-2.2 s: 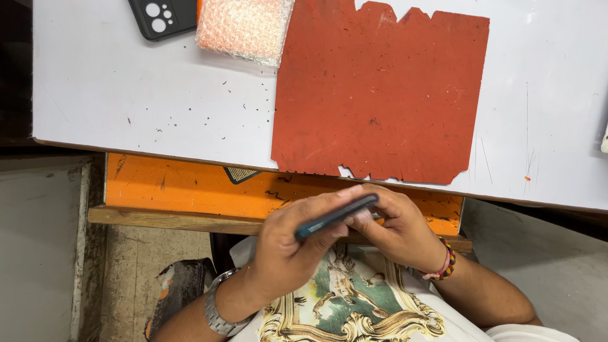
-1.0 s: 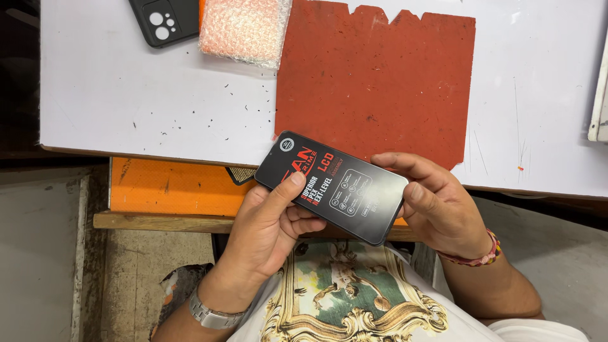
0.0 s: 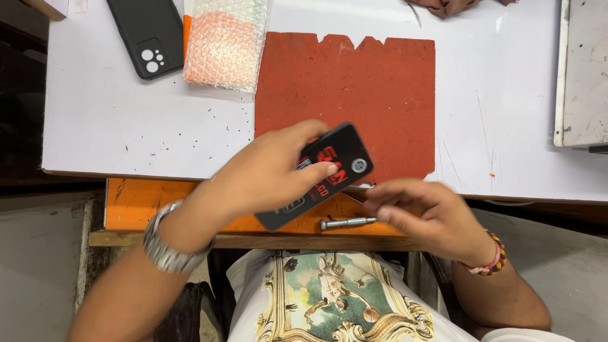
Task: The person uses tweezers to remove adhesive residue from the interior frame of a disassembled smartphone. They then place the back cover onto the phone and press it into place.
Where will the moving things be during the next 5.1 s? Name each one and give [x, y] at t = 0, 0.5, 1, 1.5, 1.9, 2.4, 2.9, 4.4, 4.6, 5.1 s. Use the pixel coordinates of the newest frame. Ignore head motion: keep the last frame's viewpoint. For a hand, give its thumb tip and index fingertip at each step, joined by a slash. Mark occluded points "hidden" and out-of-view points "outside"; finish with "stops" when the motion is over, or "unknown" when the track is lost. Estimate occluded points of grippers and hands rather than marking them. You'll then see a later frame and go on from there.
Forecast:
phone LCD screen panel: [315, 178] [358, 152] [367, 144] [374, 146] [337, 147] [267, 145] [278, 154] [294, 163] [293, 161] [297, 158]
metal tweezers: [357, 199] [357, 199] [357, 199] [357, 199] [357, 199] [369, 200] [379, 217] [386, 131] [395, 134] [357, 127]
left hand: [326, 170]/[323, 139] [372, 151]/[379, 124] [376, 182]/[384, 110] [384, 184]/[406, 104] [346, 205]/[336, 101] [287, 198]/[251, 109] [311, 196]/[283, 111] [320, 198]/[302, 106] stops
right hand: [383, 216]/[369, 196] [408, 166]/[412, 154] [413, 156]/[413, 143] [451, 154]/[453, 141] [406, 213]/[402, 199] [376, 221]/[378, 211] [397, 256]/[379, 225] [377, 147]/[394, 149] [380, 139]/[399, 147] [348, 147]/[358, 141]

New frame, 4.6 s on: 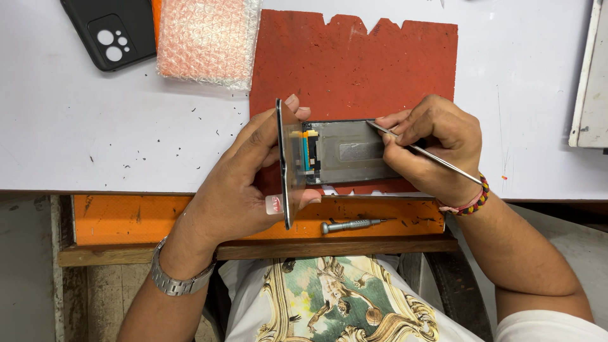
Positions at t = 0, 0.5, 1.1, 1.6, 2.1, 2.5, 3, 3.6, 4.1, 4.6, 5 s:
phone LCD screen panel: [290, 162] [295, 159] [295, 162] [296, 164] [300, 160] [301, 155] [294, 151] [296, 152] [296, 153] [306, 154] [308, 153]
metal tweezers: [425, 152] [383, 142] [388, 136] [392, 141] [403, 140] [395, 143] [376, 141] [379, 137] [363, 136] [373, 134] [366, 138]
left hand: [320, 202]/[299, 98] [322, 199]/[300, 97] [321, 200]/[301, 98] [322, 199]/[301, 98] [323, 200]/[303, 97] [322, 197]/[301, 95] [322, 196]/[300, 94] [320, 194]/[300, 97] [320, 193]/[303, 97] [322, 193]/[302, 95] [313, 190]/[303, 97]
right hand: [384, 132]/[405, 142] [349, 142]/[361, 137] [350, 132]/[364, 134] [354, 137]/[368, 135] [360, 134]/[372, 132] [350, 131]/[364, 134] [336, 140]/[348, 133] [334, 136]/[343, 130] [323, 136]/[329, 129] [328, 132]/[342, 130] [323, 137]/[334, 131]

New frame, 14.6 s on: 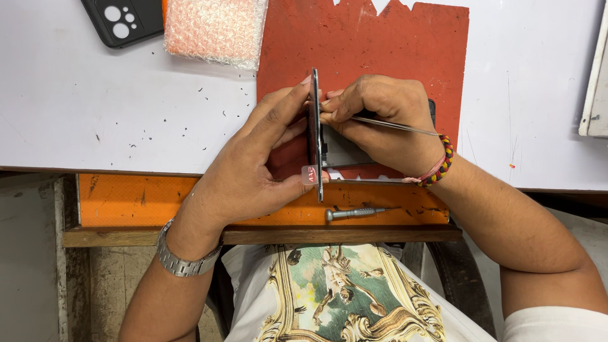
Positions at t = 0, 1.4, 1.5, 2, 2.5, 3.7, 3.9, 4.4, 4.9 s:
phone LCD screen panel: [316, 135] [315, 134] [314, 135] [316, 133] [319, 124] [319, 123] [317, 124] [304, 132] [293, 141]
metal tweezers: [380, 123] [379, 117] [383, 114] [356, 115] [341, 109] [377, 100] [425, 87] [501, 117] [490, 131]
right hand: [328, 119]/[341, 118] [327, 120]/[340, 117] [328, 117]/[344, 113] [331, 117]/[323, 99] [328, 116]/[330, 101] [357, 100]/[353, 88] [404, 62]/[403, 61] [465, 104]/[481, 98] [460, 114]/[466, 111]

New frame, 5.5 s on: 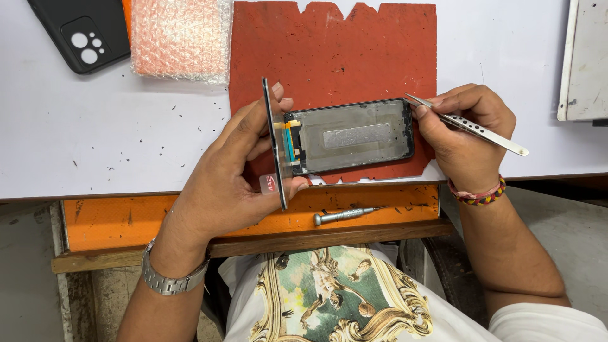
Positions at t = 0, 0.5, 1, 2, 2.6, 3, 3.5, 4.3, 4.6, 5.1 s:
phone LCD screen panel: [276, 144] [273, 137] [279, 146] [277, 133] [281, 140] [288, 145] [281, 135] [287, 139] stops
metal tweezers: [466, 124] [457, 122] [471, 123] [467, 122] [463, 121] [434, 129] [428, 112] [439, 109] [423, 127] [409, 133]
right hand: [422, 105]/[438, 114] [411, 110]/[427, 113] [429, 99]/[442, 104] [420, 103]/[438, 110] [414, 99]/[432, 105] [407, 99]/[414, 89] [402, 100]/[405, 93] [408, 97]/[406, 89] [406, 106]/[405, 98] [419, 103]/[417, 106]

